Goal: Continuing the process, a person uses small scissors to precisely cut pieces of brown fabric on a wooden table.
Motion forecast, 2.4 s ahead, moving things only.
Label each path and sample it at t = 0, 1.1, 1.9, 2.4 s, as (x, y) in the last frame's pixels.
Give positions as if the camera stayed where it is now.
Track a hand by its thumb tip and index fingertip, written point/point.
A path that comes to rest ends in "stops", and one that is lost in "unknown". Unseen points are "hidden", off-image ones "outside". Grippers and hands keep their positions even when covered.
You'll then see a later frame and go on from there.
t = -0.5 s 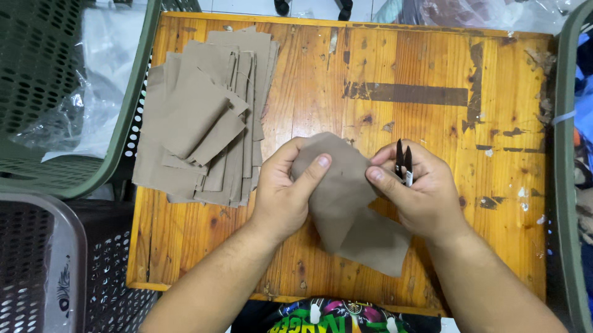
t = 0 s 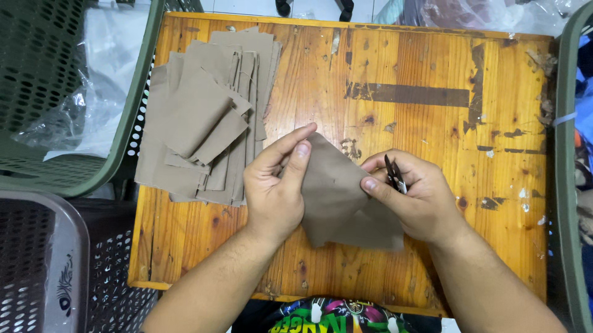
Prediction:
small black scissors: (395, 176) (385, 177) (356, 177) (355, 179)
left hand: (304, 142)/(311, 124) (346, 179)/(330, 152) stops
right hand: (366, 181)/(362, 170) (389, 163)/(359, 182) (365, 179)/(355, 195) (363, 186)/(352, 197)

